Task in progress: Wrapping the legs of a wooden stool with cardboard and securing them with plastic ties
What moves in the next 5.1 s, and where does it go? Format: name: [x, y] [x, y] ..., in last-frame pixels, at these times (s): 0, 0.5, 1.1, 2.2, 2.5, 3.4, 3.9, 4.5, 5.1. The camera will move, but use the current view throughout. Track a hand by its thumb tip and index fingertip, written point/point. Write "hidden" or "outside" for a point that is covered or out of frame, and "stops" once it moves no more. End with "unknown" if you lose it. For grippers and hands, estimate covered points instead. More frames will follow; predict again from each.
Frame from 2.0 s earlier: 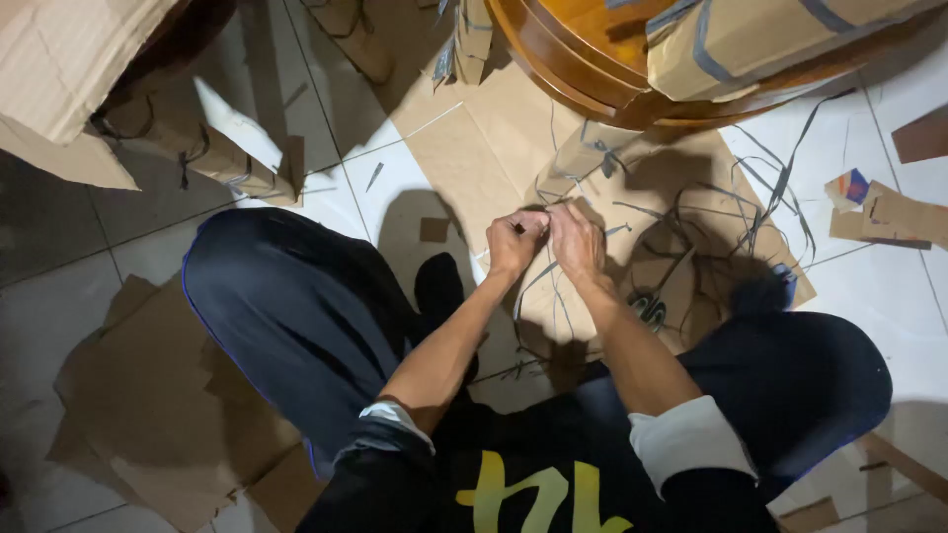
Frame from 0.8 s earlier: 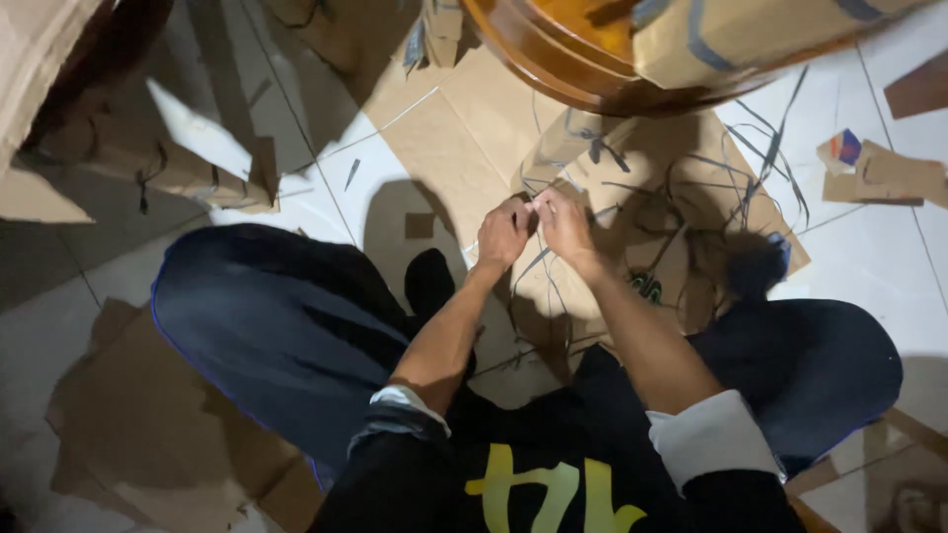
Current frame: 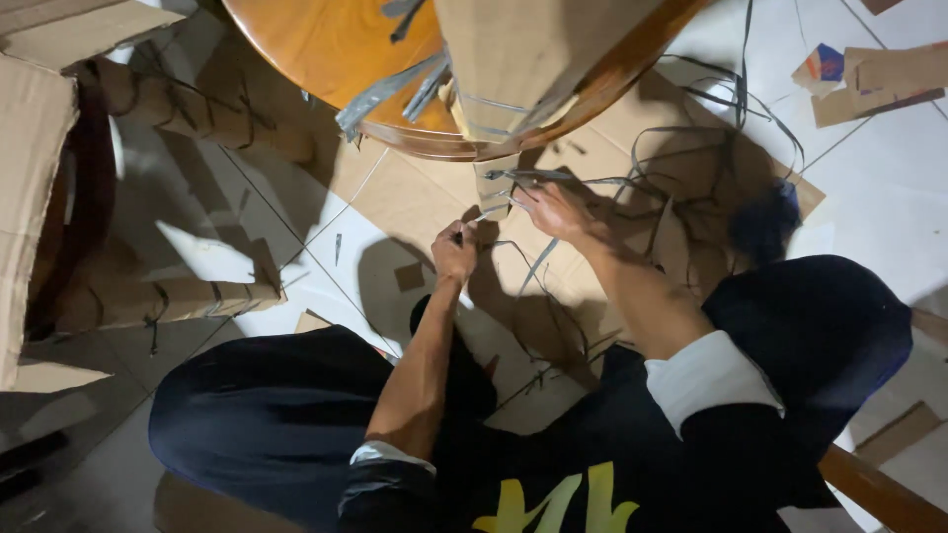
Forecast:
left hand: [470, 223]/[471, 237] [488, 213]/[480, 212] [489, 215]/[485, 215] [489, 208]/[500, 211] [491, 214]/[498, 216] [502, 227]/[502, 229] [502, 213]/[496, 220] [498, 201]/[484, 206] [490, 209]/[494, 210]
right hand: [526, 206]/[517, 203] [513, 197]/[509, 193] [514, 196]/[512, 195] [515, 204]/[517, 205] [516, 204]/[517, 202] [499, 201]/[499, 203] [505, 213]/[501, 214] [510, 206]/[506, 209] [500, 214]/[494, 220]

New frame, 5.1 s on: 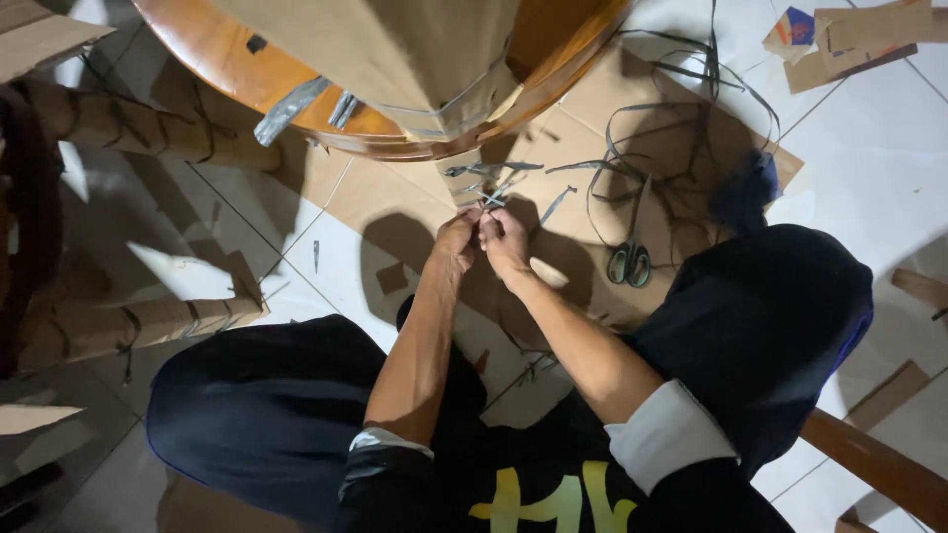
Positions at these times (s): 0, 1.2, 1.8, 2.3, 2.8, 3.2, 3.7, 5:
right hand: [486, 213]/[481, 220] [486, 217]/[493, 218] [491, 212]/[489, 204] [489, 197]/[492, 198] [503, 179]/[506, 183] [522, 182]/[542, 147] [490, 203]/[486, 209] [480, 216]/[482, 219]

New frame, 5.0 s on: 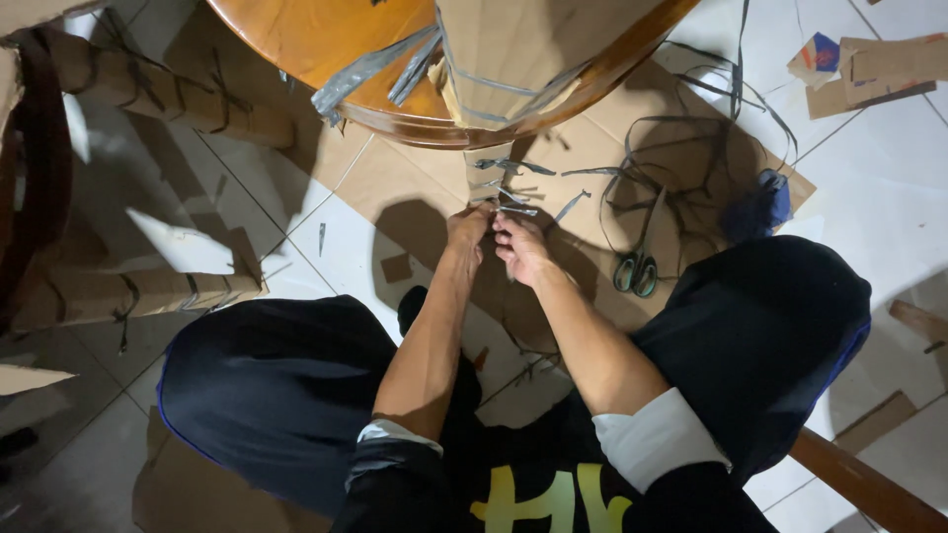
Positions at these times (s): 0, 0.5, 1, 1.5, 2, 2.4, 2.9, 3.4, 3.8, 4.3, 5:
round wooden stool with backrest: [444, 59] [444, 59] [444, 59] [444, 59] [444, 59] [444, 59] [444, 59] [444, 59] [444, 59] outside outside
grey plastic tie: [501, 209] [501, 202] [493, 209] [438, 248] [440, 243] [454, 235] [427, 185] stops
left hand: [494, 203]/[486, 205] [498, 206]/[486, 209] [496, 209]/[484, 211] [479, 214]/[480, 214] [472, 206]/[467, 215] [458, 218]/[454, 218] [498, 271]/[489, 260] [475, 269]/[466, 260] [335, 218]/[234, 163] unknown
right hand: [497, 214]/[499, 218] [505, 199]/[503, 206] [499, 202]/[508, 202] [488, 206]/[495, 206] [499, 199]/[504, 202] [519, 187]/[519, 183] [488, 240]/[487, 235] [465, 241]/[467, 237] [500, 116]/[496, 135] outside outside

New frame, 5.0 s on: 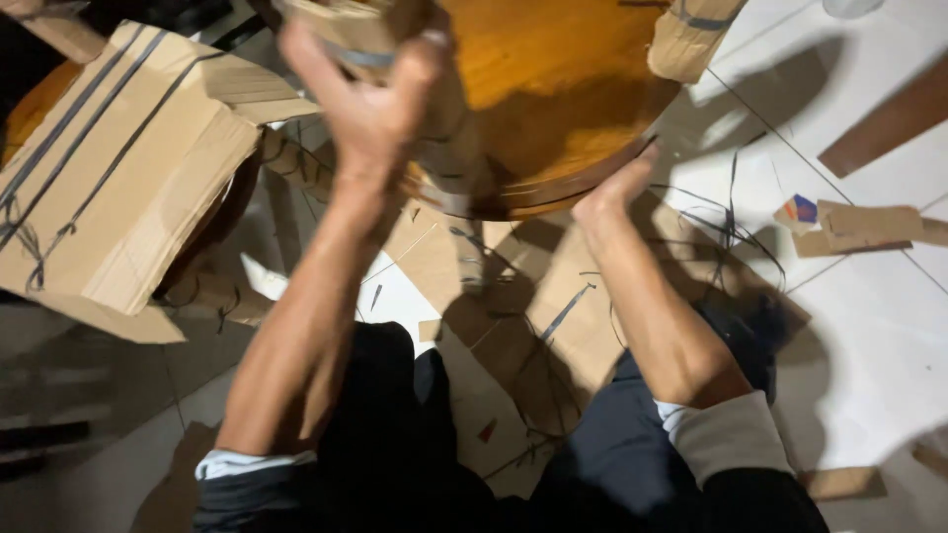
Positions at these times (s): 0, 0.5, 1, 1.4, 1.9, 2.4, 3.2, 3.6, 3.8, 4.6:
round wooden stool with backrest: [526, 104] [482, 110] [499, 103] [462, 103] [480, 98] [478, 84] [497, 150] stops
loose grey plastic strip: [564, 314] [564, 314] [564, 314] [564, 314] [564, 314] [564, 314] [568, 310] [592, 330] [626, 354] hidden
left hand: [422, 52]/outside [172, 68]/[211, 48] [232, 73]/[268, 75] [256, 78]/[249, 76] [226, 101]/[241, 105] unknown
right hand: [655, 148]/[624, 120] [594, 212]/[572, 216] [571, 209]/[553, 228] [543, 220]/[566, 195] [571, 212]/[571, 212] [566, 201]/[572, 198] [547, 337]/[565, 313] [555, 373]/[568, 342] [590, 382]/[605, 358] [481, 405]/[473, 378]

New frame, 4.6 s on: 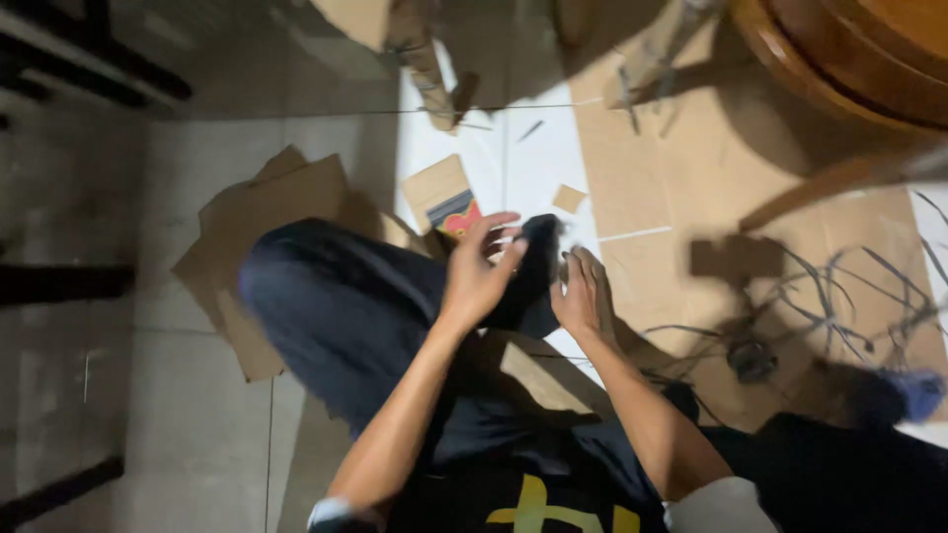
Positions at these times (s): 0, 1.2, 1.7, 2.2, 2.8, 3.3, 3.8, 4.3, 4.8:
creased cardboard sheet: hidden [412, 141] outside [732, 120] [722, 285] [795, 264] [854, 214] [814, 217] [789, 214]
flat cardboard sheet: hidden [492, 65] outside [751, 383] stops
left hand: [515, 243]/[506, 222] [409, 218]/[404, 221] [412, 50]/[427, 18] [651, 207]/[641, 184] [716, 295]/[700, 303] [768, 278]/[762, 261] [821, 201]/[826, 188] [820, 206]/[811, 194] [848, 249]/[825, 206]
right hand: [557, 280]/[567, 252] [622, 182]/[626, 142] [909, 186]/[909, 190] [741, 287]/[757, 272] [756, 297]/[785, 257] [759, 287]/[831, 280] [848, 228]/[935, 217] [776, 237]/[843, 220] [765, 214]/[759, 218]

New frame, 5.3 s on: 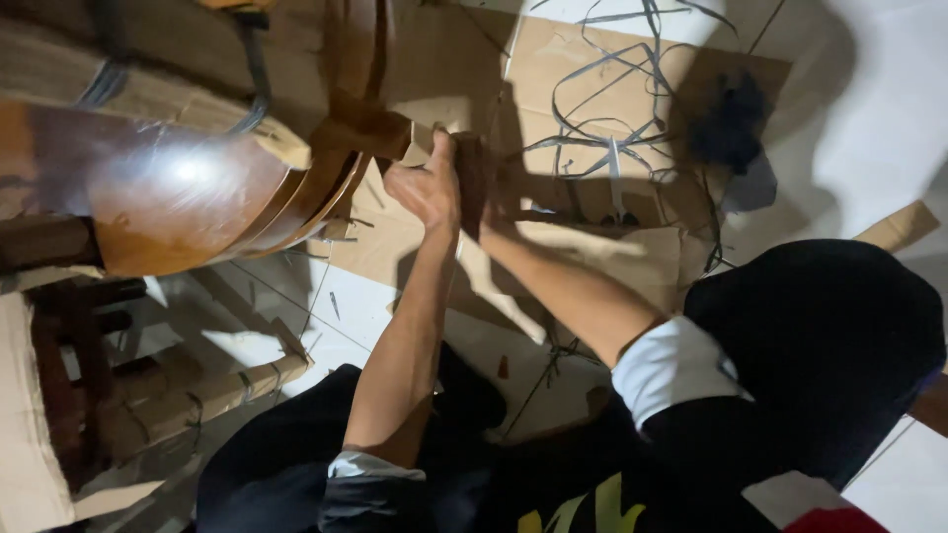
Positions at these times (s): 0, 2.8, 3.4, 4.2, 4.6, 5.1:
round wooden stool with backrest: [193, 148] [193, 148] [126, 164] [82, 96] [51, 18] [48, 16]
creased cardboard sheet: [441, 151] [469, 156] [457, 106] [454, 74] [437, 84] [453, 83]
left hand: [441, 128]/[426, 153] [462, 126]/[446, 124] [473, 103]/[452, 78] [473, 57]/[455, 35] [460, 79]/[433, 39] [479, 88]/[463, 53]
right hand: [473, 166]/[474, 157] [513, 195]/[511, 159] outside unknown

